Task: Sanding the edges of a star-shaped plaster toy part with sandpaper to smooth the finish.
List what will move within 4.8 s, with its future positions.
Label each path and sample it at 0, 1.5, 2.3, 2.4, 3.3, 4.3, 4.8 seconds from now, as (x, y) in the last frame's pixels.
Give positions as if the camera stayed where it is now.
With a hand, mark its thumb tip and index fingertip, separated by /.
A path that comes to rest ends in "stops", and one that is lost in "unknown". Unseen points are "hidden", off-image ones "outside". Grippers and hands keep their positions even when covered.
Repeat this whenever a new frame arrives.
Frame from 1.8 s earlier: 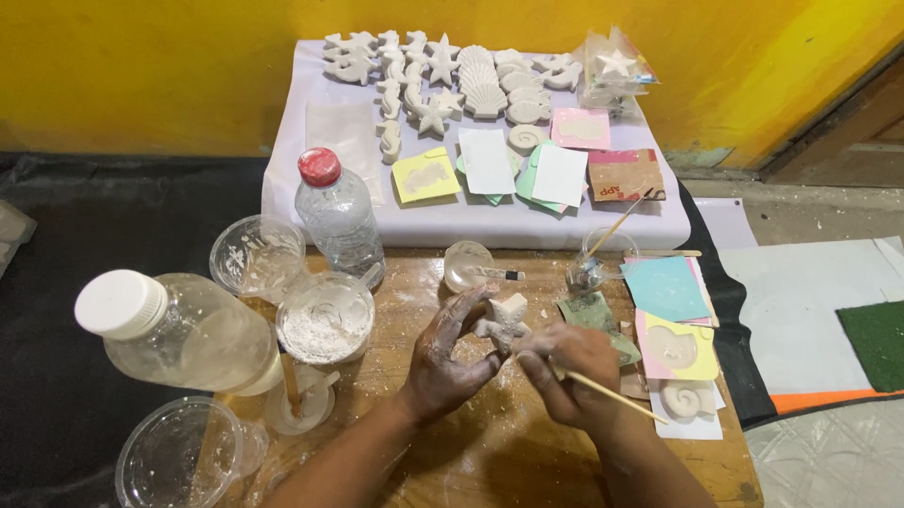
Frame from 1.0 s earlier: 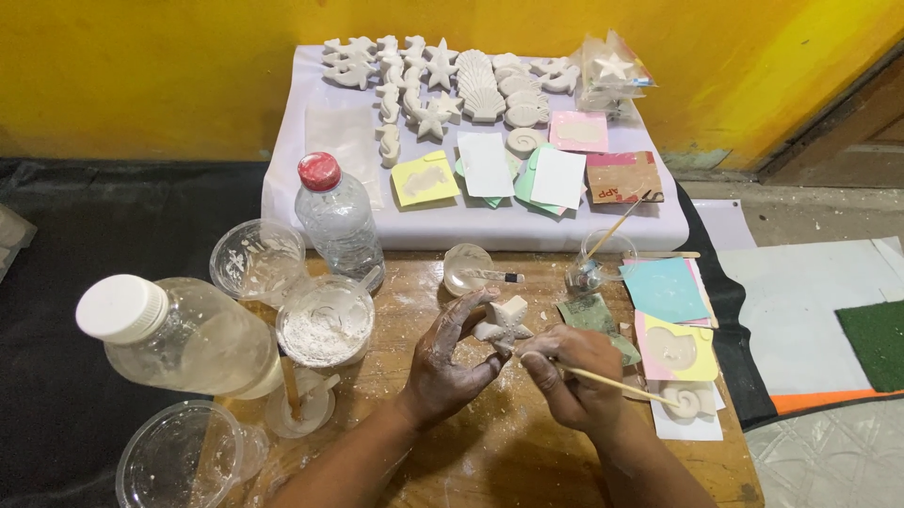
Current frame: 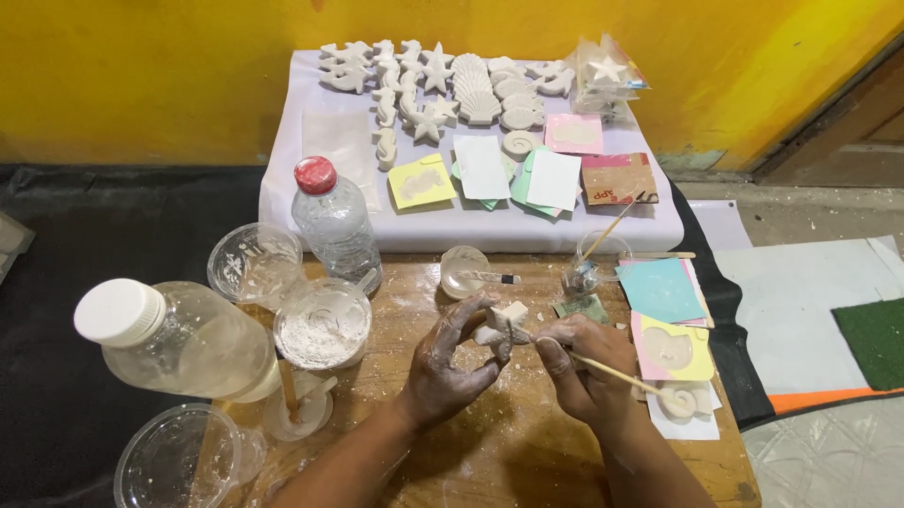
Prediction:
white plaster star: (501, 330) (499, 319) (517, 355) (518, 357) (507, 345) (497, 327) (488, 322)
thin wooden-handled tool: (593, 363) (634, 354) (654, 256) (649, 253) (641, 246) stops
green and black sandpaper piece: (585, 312) (585, 312) (585, 312) (585, 312) (585, 312) (552, 331) (524, 350)
left hand: (502, 353)/(484, 299) (500, 359)/(484, 294) (514, 367)/(525, 322) (516, 372)/(520, 324) (511, 368)/(503, 314) (496, 362)/(499, 294) (481, 342)/(488, 288)
right hand: (543, 342)/(539, 343) (613, 292)/(613, 276) (670, 247)/(715, 252) (657, 241)/(703, 228) (644, 300)/(651, 289) (555, 319)/(547, 316) (527, 344)/(509, 349)

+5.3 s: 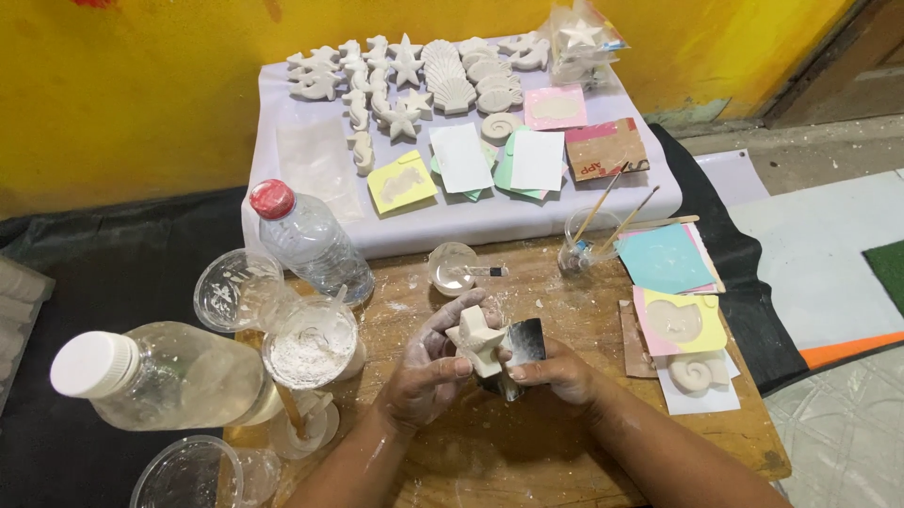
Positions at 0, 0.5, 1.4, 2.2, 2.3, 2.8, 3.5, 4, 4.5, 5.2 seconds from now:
white plaster star: (477, 340) (477, 329) (490, 348) (491, 355) stops
green and black sandpaper piece: (520, 351) (547, 313) (545, 328) (538, 321) (551, 311) (545, 313) (538, 325) (530, 339) (553, 329) (536, 344)
left hand: (464, 366)/(482, 297) (477, 352)/(479, 293) (479, 344)/(497, 318) (486, 349)/(499, 311) (485, 349)/(502, 310) (481, 347)/(500, 308) (478, 343)/(499, 309) (480, 346)/(500, 309) stops
right hand: (514, 376)/(500, 361) (525, 334)/(539, 305) (533, 341)/(530, 334) (526, 333)/(528, 326) (533, 327)/(539, 328) (533, 329)/(539, 324) (528, 332)/(529, 327) (519, 355)/(522, 342) (532, 343)/(540, 331) (518, 364)/(532, 344)

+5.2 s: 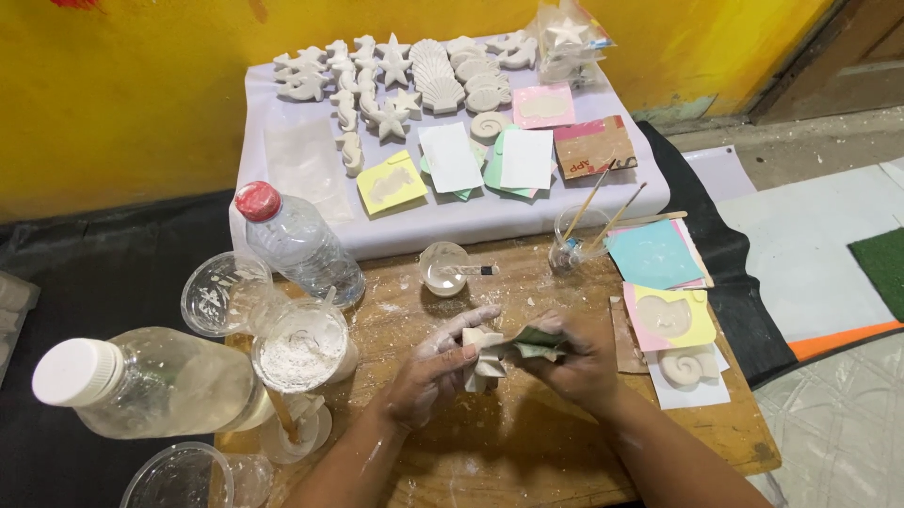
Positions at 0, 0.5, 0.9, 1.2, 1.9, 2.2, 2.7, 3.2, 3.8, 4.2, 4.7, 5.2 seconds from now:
white plaster star: (482, 356) (482, 355) (480, 347) (476, 336) (478, 334) (478, 333) (482, 334) (483, 335) (483, 335) (484, 339) (479, 334) (476, 322)
green and black sandpaper piece: (527, 343) (535, 333) (537, 321) (533, 322) (527, 338) (537, 333) (523, 336) (523, 350) (539, 328) (524, 338) (529, 351) (514, 359)
left hand: (474, 350)/(494, 314) (473, 345)/(489, 309) (469, 347)/(482, 319) (462, 335)/(483, 303) (469, 337)/(479, 299) (467, 337)/(482, 306) (473, 338)/(485, 304) (475, 337)/(489, 306) (473, 337)/(486, 305) (478, 342)/(492, 306) (472, 339)/(487, 299) (465, 333)/(476, 292)
right hand: (510, 363)/(524, 342) (518, 349)/(528, 338) (528, 335)/(528, 316) (526, 334)/(544, 280) (515, 353)/(519, 336) (530, 342)/(537, 337) (521, 341)/(527, 334) (520, 356)/(529, 347) (528, 338)/(541, 332) (516, 353)/(521, 342) (522, 358)/(530, 347) (510, 374)/(522, 358)

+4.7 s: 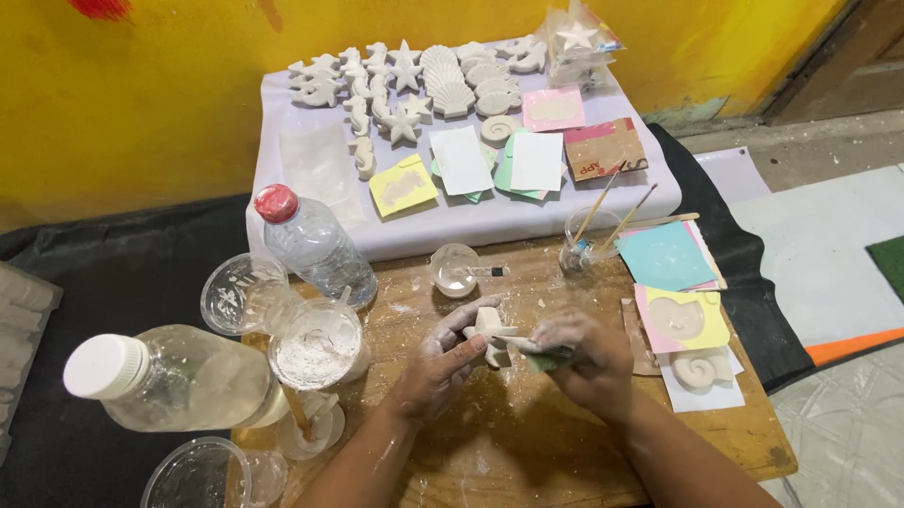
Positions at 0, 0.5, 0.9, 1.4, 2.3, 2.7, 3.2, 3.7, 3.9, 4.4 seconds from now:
white plaster star: (490, 334) (486, 323) (485, 323) (481, 324) (486, 323) (481, 325) (475, 323) stops
green and black sandpaper piece: (540, 351) (525, 359) (520, 361) (525, 380) (510, 381) (538, 378) (537, 329) (543, 323) (538, 318) (529, 332)
left hand: (483, 339)/(497, 300) (476, 333)/(486, 293) (474, 331)/(481, 293) (468, 330)/(475, 292) (474, 330)/(483, 292) (468, 332)/(475, 291) (474, 339)/(474, 289) stops
right hand: (533, 358)/(541, 347) (521, 373)/(533, 357) (520, 370)/(528, 359) (517, 395)/(527, 378) (511, 393)/(513, 380) (533, 388)/(537, 374) (527, 340)/(537, 320) (533, 337)/(540, 320) (528, 327)/(537, 316) (516, 343)/(525, 329)

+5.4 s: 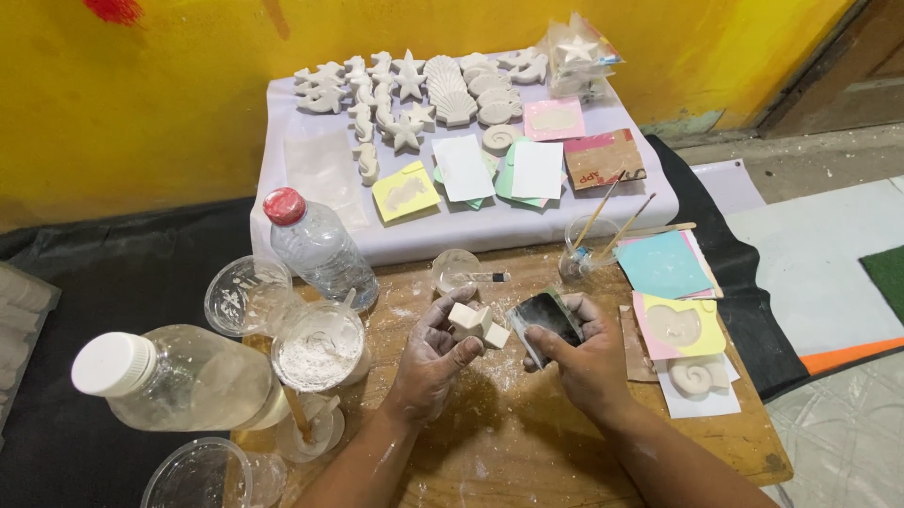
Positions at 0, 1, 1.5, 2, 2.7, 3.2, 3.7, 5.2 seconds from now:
green and black sandpaper piece: (544, 323) (534, 341) (542, 328) (536, 336) (523, 394) (515, 368) (511, 359) (522, 367)
left hand: (478, 343)/(474, 292) (473, 343)/(471, 306) (474, 344)/(475, 302) (479, 347)/(478, 300) (468, 341)/(468, 293) (463, 335)/(478, 300) (464, 333)/(486, 309) (461, 334)/(488, 305)
right hand: (529, 331)/(543, 320) (522, 356)/(534, 338) (529, 338)/(542, 320) (523, 345)/(531, 335) (523, 402)/(496, 343) (520, 371)/(499, 330) (517, 365)/(496, 331) (527, 372)/(516, 329)

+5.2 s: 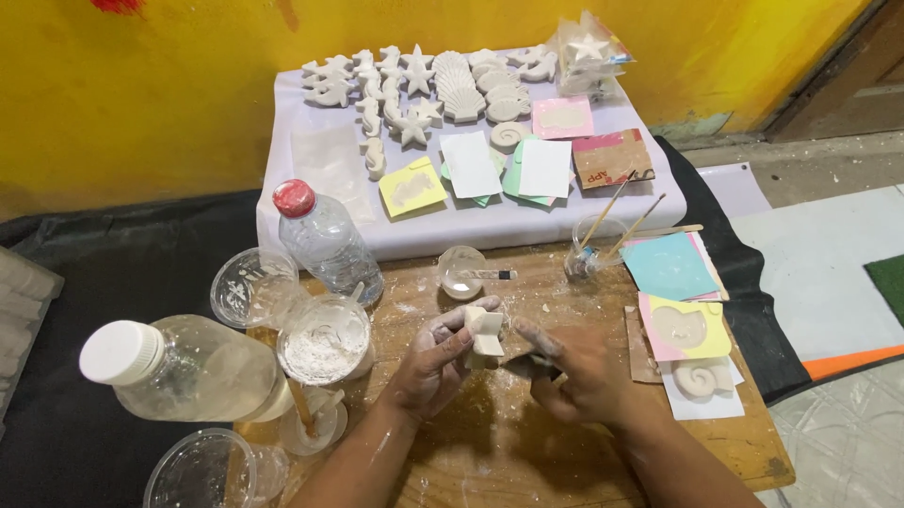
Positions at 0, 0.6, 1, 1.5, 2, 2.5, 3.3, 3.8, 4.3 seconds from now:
white plaster star: (483, 333) (484, 329) (482, 327) (474, 324) (472, 320) (466, 317) (482, 336) (489, 347) (493, 351)
green and black sandpaper piece: (530, 367) (526, 381) (526, 379) (511, 383) (515, 350) (518, 357) (566, 326) (562, 326) (555, 324)
left hand: (469, 333)/(495, 304) (475, 339)/(493, 302) (474, 340)/(491, 298) (466, 336)/(477, 294) (457, 323)/(468, 295) (456, 325)/(463, 291) (498, 358)/(486, 320) (505, 369)/(496, 335) (496, 350)/(490, 326)
right hand: (534, 372)/(524, 328) (532, 391)/(515, 348) (529, 386)/(512, 350) (519, 385)/(503, 347) (526, 363)/(512, 319) (518, 362)/(516, 322) (562, 331)/(580, 287) (557, 334)/(581, 297) (551, 324)/(555, 302)

